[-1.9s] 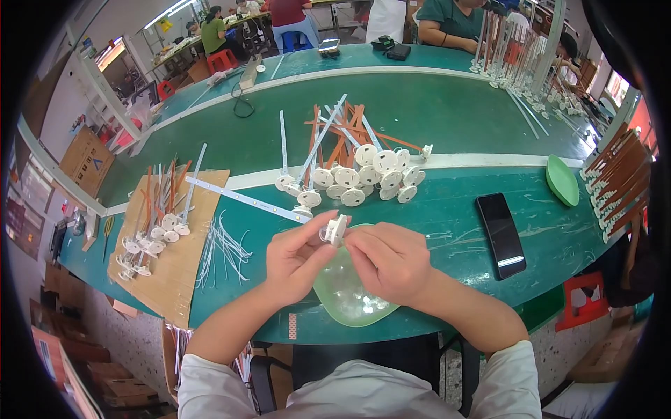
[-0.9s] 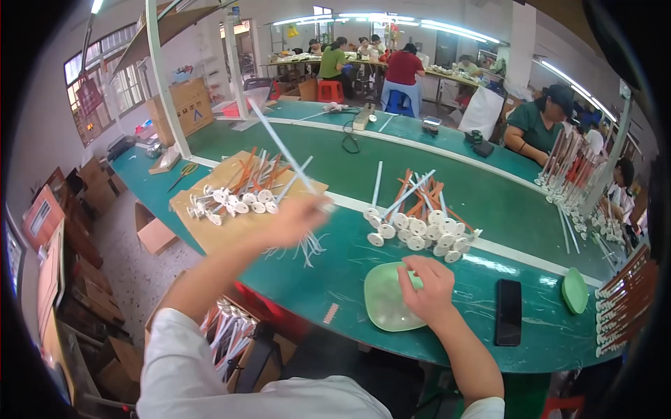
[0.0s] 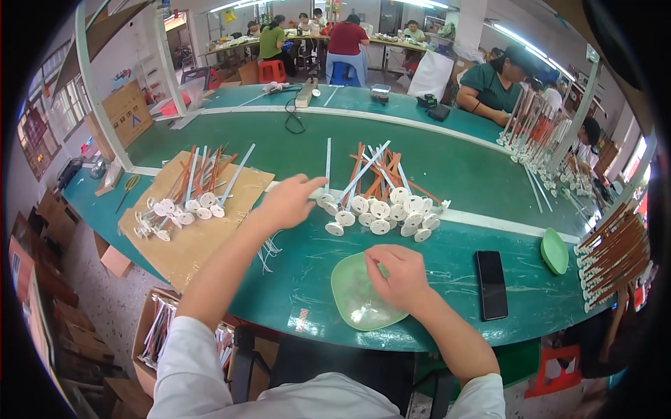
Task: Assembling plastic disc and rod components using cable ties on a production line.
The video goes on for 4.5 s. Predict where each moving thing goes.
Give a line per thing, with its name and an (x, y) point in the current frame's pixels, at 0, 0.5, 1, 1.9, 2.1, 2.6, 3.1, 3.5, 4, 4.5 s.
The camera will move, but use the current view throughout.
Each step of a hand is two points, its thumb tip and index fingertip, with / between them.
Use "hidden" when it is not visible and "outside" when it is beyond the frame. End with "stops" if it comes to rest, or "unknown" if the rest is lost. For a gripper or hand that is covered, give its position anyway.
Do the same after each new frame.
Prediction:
LED strip with white disc base: (325, 199) (331, 192) (360, 260) (361, 263) (355, 258) (348, 246) (347, 249) (342, 249) stops
left hand: (310, 203)/(318, 185) (335, 200)/(336, 181) (353, 270)/(368, 249) (351, 272)/(366, 255) (361, 269)/(371, 250) (360, 248)/(360, 242) (360, 252)/(360, 248) (360, 260)/(358, 250) (358, 253)/(353, 245) (356, 257)/(356, 244)
right hand: (370, 259)/(370, 254) (376, 256)/(380, 246) (366, 266)/(375, 256) (367, 266)/(369, 261) (368, 264)/(367, 255) (364, 288)/(360, 273) (366, 277)/(364, 270) (370, 264)/(376, 254) (369, 265)/(370, 257) (375, 258)/(375, 255)

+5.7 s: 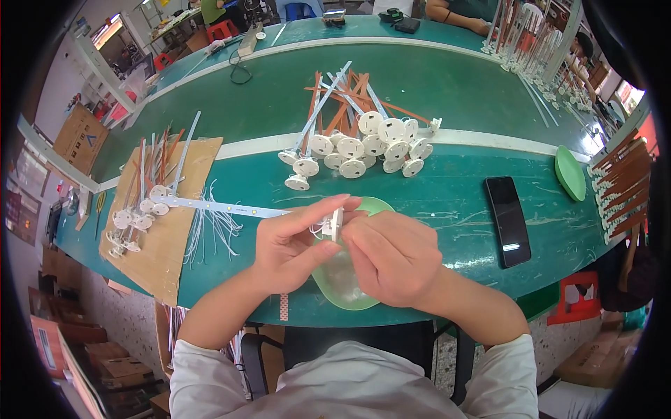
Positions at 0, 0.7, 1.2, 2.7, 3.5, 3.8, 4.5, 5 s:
LED strip with white disc base: (333, 224) (128, 205) hidden hidden hidden hidden hidden hidden
LED strip with white disc base: (287, 158) (287, 158) (287, 158) (345, 213) (316, 189) (322, 191) (329, 198) (319, 198)
left hand: (336, 247)/(342, 191) (147, 193)/(147, 180) (142, 189)/(139, 166) (343, 220)/(350, 196) (325, 197)/(328, 175) (326, 196)/(328, 176) (334, 205)/(336, 184) (330, 212)/(334, 186)
right hand: (352, 231)/(348, 228) (339, 224)/(339, 212) (340, 233)/(339, 226) (355, 213)/(357, 202) (360, 227)/(355, 214) (363, 247)/(359, 236) (354, 230)/(352, 222) (354, 213)/(358, 200)

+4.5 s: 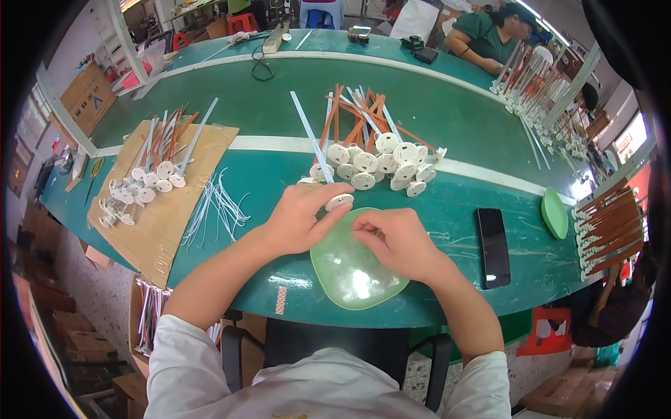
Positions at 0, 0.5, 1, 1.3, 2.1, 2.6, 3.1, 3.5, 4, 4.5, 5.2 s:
LED strip with white disc base: (339, 202) (332, 200) (332, 202) (327, 199) (355, 202) (351, 202) (354, 208) (356, 207) (169, 153) hidden hidden
left hand: (344, 208)/(349, 190) (340, 214)/(348, 191) (342, 218)/(349, 193) (341, 214)/(345, 188) (342, 223)/(353, 172) (339, 222)/(347, 184) (344, 227)/(347, 191) (346, 222)/(350, 189) (182, 162)/(177, 152) (138, 181)/(147, 155) (316, 180)/(316, 161)
right hand: (359, 234)/(358, 226) (362, 219)/(367, 207) (355, 220)/(361, 209) (360, 219)/(357, 212) (375, 216)/(379, 213) (372, 220)/(372, 216) (369, 224)/(369, 220) (364, 224)/(364, 218) (362, 213)/(367, 203) (355, 219)/(361, 216) (362, 222)/(365, 217)

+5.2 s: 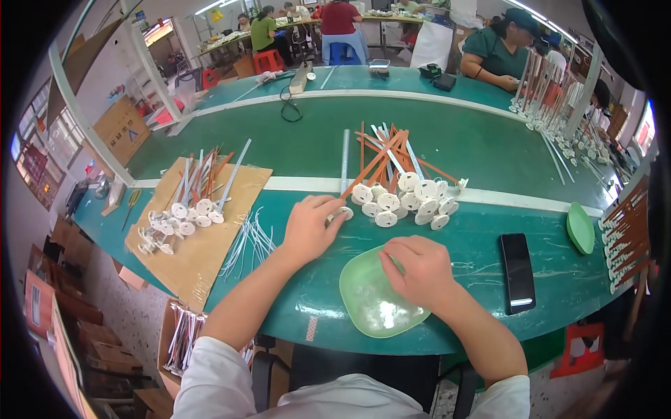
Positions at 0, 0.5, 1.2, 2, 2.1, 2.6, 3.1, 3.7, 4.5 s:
LED strip with white disc base: (331, 222) (327, 222) (368, 256) (365, 265) (366, 264) (364, 263) (357, 225) (363, 233) (366, 245)
left hand: (345, 218)/(345, 200) (343, 227)/(341, 199) (352, 232)/(383, 236) (357, 268)/(372, 251) (356, 268)/(372, 251) (354, 267)/(375, 252) (350, 235)/(357, 215) (358, 245)/(363, 218) (360, 263)/(363, 231)
right hand: (387, 257)/(389, 253) (386, 258)/(388, 254) (377, 264)/(380, 248) (377, 272)/(375, 254) (377, 271)/(375, 252) (378, 268)/(376, 255) (379, 266)/(378, 253) (370, 292)/(372, 284) (383, 258)/(382, 251)

